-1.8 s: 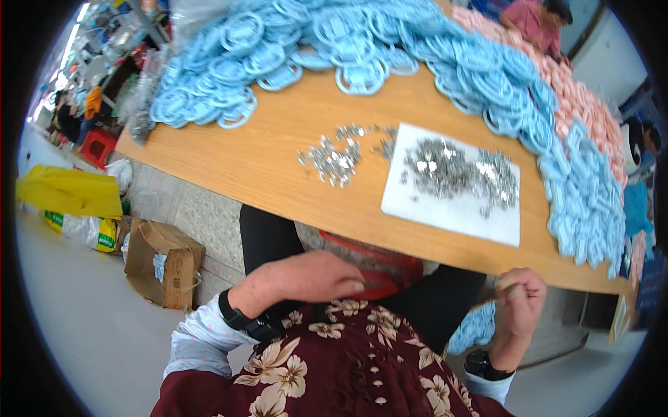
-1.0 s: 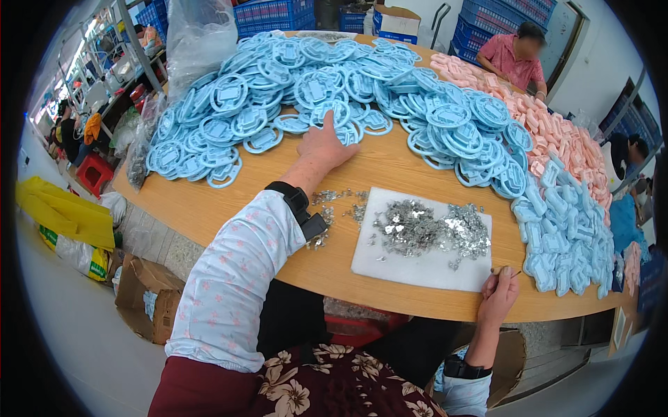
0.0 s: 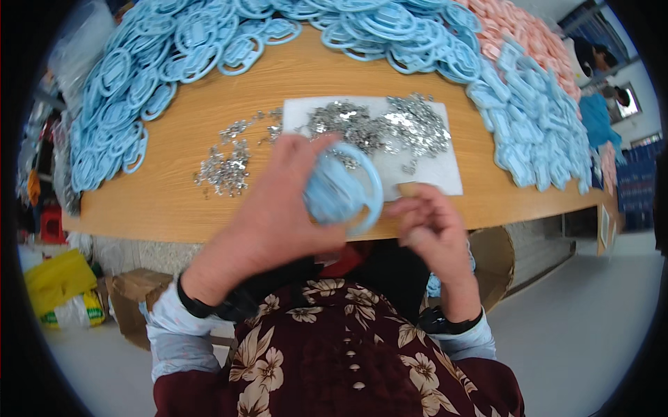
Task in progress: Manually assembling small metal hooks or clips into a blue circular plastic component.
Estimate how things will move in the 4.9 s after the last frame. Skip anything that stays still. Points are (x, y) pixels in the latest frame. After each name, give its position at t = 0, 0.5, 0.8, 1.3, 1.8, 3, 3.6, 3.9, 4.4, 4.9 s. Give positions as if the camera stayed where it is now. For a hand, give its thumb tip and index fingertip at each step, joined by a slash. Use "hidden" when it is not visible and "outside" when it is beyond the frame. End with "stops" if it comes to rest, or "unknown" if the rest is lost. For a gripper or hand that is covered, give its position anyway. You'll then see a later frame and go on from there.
blue plastic steering-wheel shell: (342, 190) (299, 215) (290, 229) (285, 220) (284, 220) (293, 183) (282, 214) stops
thin metal pick tool: hidden hidden hidden (330, 182) hidden (374, 180) (338, 199) (325, 200) (312, 198) (328, 188)
small metal contact clip: hidden hidden (355, 173) (320, 183) (313, 189) (342, 199) hidden hidden hidden hidden
left hand: (334, 221)/(332, 137) (297, 195)/(305, 178) (297, 207)/(304, 190) (300, 188)/(307, 191) (305, 187)/(308, 196) (280, 175)/(290, 155) (306, 176)/(305, 177) (309, 176)/(304, 176) stops
right hand: (403, 231)/(403, 192) (407, 177)/(409, 169) (362, 184)/(361, 172) (330, 189)/(329, 180) (322, 194)/(329, 188) (347, 201)/(345, 202) (339, 206)/(341, 196) (326, 205)/(326, 199) (326, 200)/(321, 192) (324, 197)/(322, 188)

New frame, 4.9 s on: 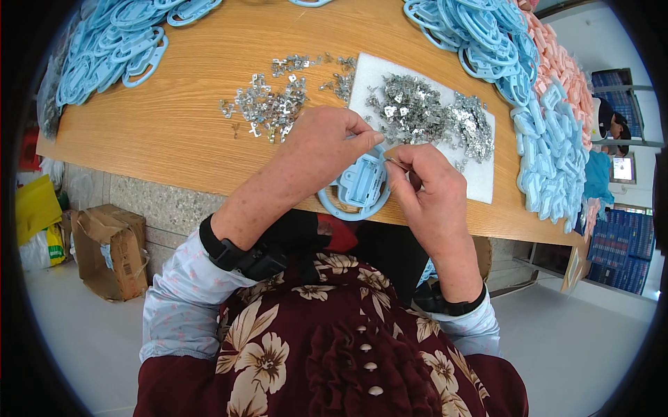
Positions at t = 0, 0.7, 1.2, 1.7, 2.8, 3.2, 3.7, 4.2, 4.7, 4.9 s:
blue plastic steering-wheel shell: (356, 181) (359, 183) (373, 199) (354, 194) (298, 240) (302, 227) (297, 214) (305, 174) (302, 180) (301, 192)
thin metal pick tool: (397, 164) (427, 159) (457, 171) (417, 153) (309, 125) (325, 121) (350, 110) (359, 110) (353, 112) (337, 158)
small metal contact clip: hidden hidden hidden hidden (291, 126) (316, 128) (325, 118) (320, 110) (316, 116) (318, 124)
left hand: (377, 140)/(364, 137) (371, 130)/(365, 139) (371, 175)/(387, 145) (366, 174)/(381, 180) (290, 221)/(312, 192) (295, 210)/(313, 181) (289, 158)/(307, 158) (305, 116)/(309, 122) (303, 124)/(307, 130) (311, 133)/(319, 141)
right hand: (389, 172)/(392, 162) (403, 163)/(394, 162) (419, 169)/(402, 169) (370, 180)/(378, 165) (306, 132)/(308, 124) (327, 129)/(327, 115) (336, 119)/(342, 108) (334, 121)/(345, 118) (334, 120)/(339, 110) (331, 139)/(333, 130)

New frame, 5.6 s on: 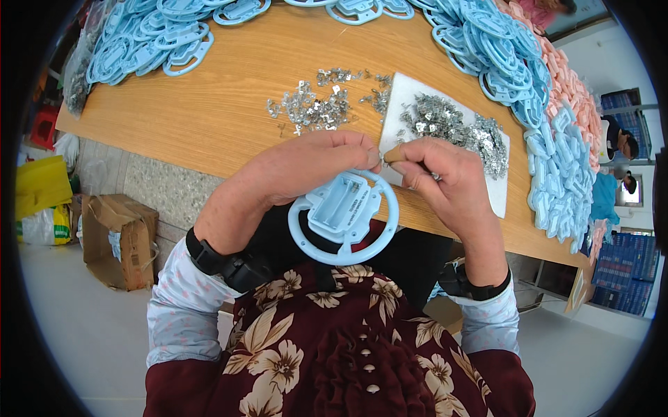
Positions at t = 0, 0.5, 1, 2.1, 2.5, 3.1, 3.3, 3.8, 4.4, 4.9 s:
blue plastic steering-wheel shell: (343, 212) (366, 169) (381, 134) (376, 112) (383, 198) (321, 217) (321, 208) (353, 166) (367, 170) (358, 183)
thin metal pick tool: hidden hidden hidden hidden hidden (335, 139) (337, 132) (383, 144) (442, 162) (414, 160)
small metal contact clip: (381, 160) (418, 155) (425, 146) hidden hidden hidden hidden hidden hidden hidden
small metal contact clip: hidden hidden hidden hidden hidden hidden hidden (398, 147) (403, 170) (382, 166)
left hand: (373, 160)/(377, 168) (357, 114)/(372, 118) (349, 101)/(363, 94) (335, 80)/(347, 58) (381, 193)/(392, 161) (327, 188)/(339, 186) (323, 180)/(336, 176) (328, 160)/(338, 132) (349, 142)/(361, 132) (353, 143)/(361, 144)
right hand: (401, 171)/(401, 159) (431, 155)/(419, 152) (433, 141)/(418, 149) (437, 157)/(430, 147) (410, 206)/(401, 199) (344, 138)/(342, 128) (346, 129)/(345, 119) (410, 155)/(406, 151) (417, 171)/(411, 166) (389, 170)/(393, 160)

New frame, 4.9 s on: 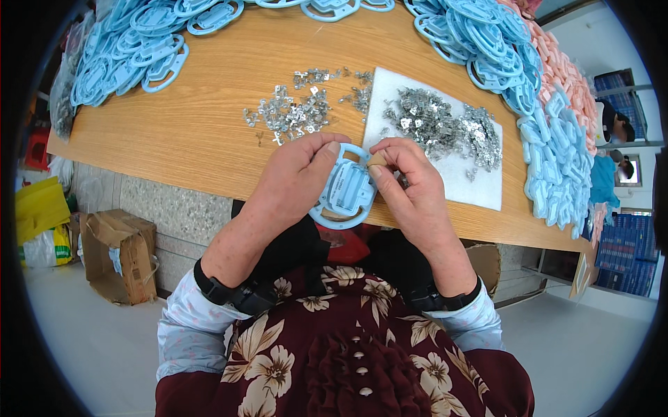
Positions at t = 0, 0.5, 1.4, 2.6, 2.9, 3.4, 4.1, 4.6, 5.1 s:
blue plastic steering-wheel shell: (343, 187) (344, 187) (350, 190) (345, 190) (345, 190) (340, 189) (378, 195) (343, 170) (367, 176)
thin metal pick tool: (399, 159) (371, 160) (382, 161) (373, 183) (370, 181) (389, 171) (416, 158) (379, 162) (409, 160)
left hand: (335, 146)/(344, 146) (351, 163)/(344, 149) (345, 162)/(344, 139) (328, 149)/(341, 141) (328, 149)/(342, 142) (324, 152)/(340, 148) (362, 171)/(373, 147) (358, 151)/(369, 125) (341, 159)/(357, 129)
right hand: (374, 172)/(377, 161) (368, 174)/(377, 167) (386, 176)/(381, 155) (384, 188)/(373, 171) (385, 188)/(372, 172) (380, 188)/(368, 172) (413, 171)/(395, 176) (391, 178)/(384, 163) (409, 171)/(406, 153)

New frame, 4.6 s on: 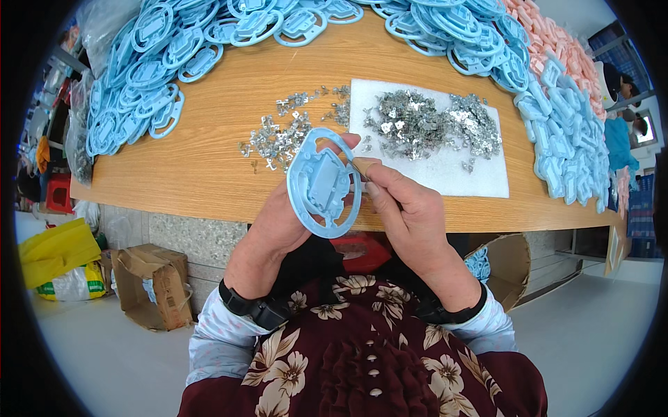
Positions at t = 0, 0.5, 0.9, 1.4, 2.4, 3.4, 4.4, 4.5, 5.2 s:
blue plastic steering-wheel shell: (325, 183) (353, 185) (347, 193) (345, 193) (326, 179) (377, 223) (382, 200) stops
thin metal pick tool: (358, 170) (394, 162) hidden hidden (364, 174) (414, 205) (476, 162) (466, 159) (404, 160)
small metal contact clip: hidden hidden hidden hidden hidden hidden (450, 175) (440, 176) (391, 175)
left hand: (330, 164)/(346, 137) (324, 173)/(337, 143) (335, 181)/(332, 157) (333, 180)/(333, 160) (325, 163)/(352, 147) (375, 210)/(379, 182) (371, 189)/(372, 164) (372, 190)/(373, 165) (376, 183)/(371, 162)
right hand: (372, 184)/(363, 170) (395, 174)/(390, 156) (378, 198)/(366, 178) (381, 196)/(364, 179) (373, 188)/(365, 169) (408, 227)/(400, 221) (459, 176)/(456, 174) (451, 179)/(448, 177) (398, 180)/(406, 174)

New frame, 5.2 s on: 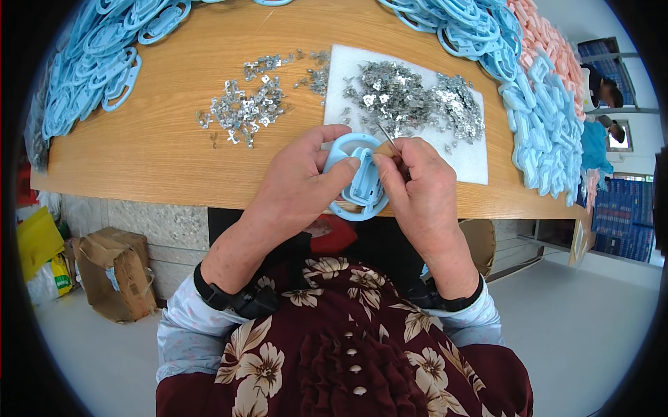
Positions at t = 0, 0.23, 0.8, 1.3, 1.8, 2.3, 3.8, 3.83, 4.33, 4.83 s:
blue plastic steering-wheel shell: (357, 177) (353, 178) (357, 176) (360, 177) (360, 179) (360, 173) (339, 185) (340, 187) (337, 176) (387, 178)
thin metal pick tool: (388, 139) (366, 141) (378, 174) (383, 161) (381, 163) (423, 151) (396, 160) (397, 160) (432, 154) hidden
left hand: (355, 163)/(348, 137) (355, 161)/(349, 138) (357, 160)/(352, 136) (354, 160)/(350, 137) (354, 168)/(351, 140) (351, 161)/(353, 132) (342, 164)/(370, 149) (342, 169)/(371, 153) (354, 168)/(370, 144) (358, 176)/(361, 148)
right hand: (379, 160)/(389, 154) (372, 160)/(380, 152) (384, 183)/(378, 160) (402, 180)/(391, 160) (406, 173)/(400, 166) (414, 167)/(417, 160) (367, 169)/(385, 148) (365, 171)/(382, 151) (414, 171)/(408, 163) (395, 225)/(407, 181)

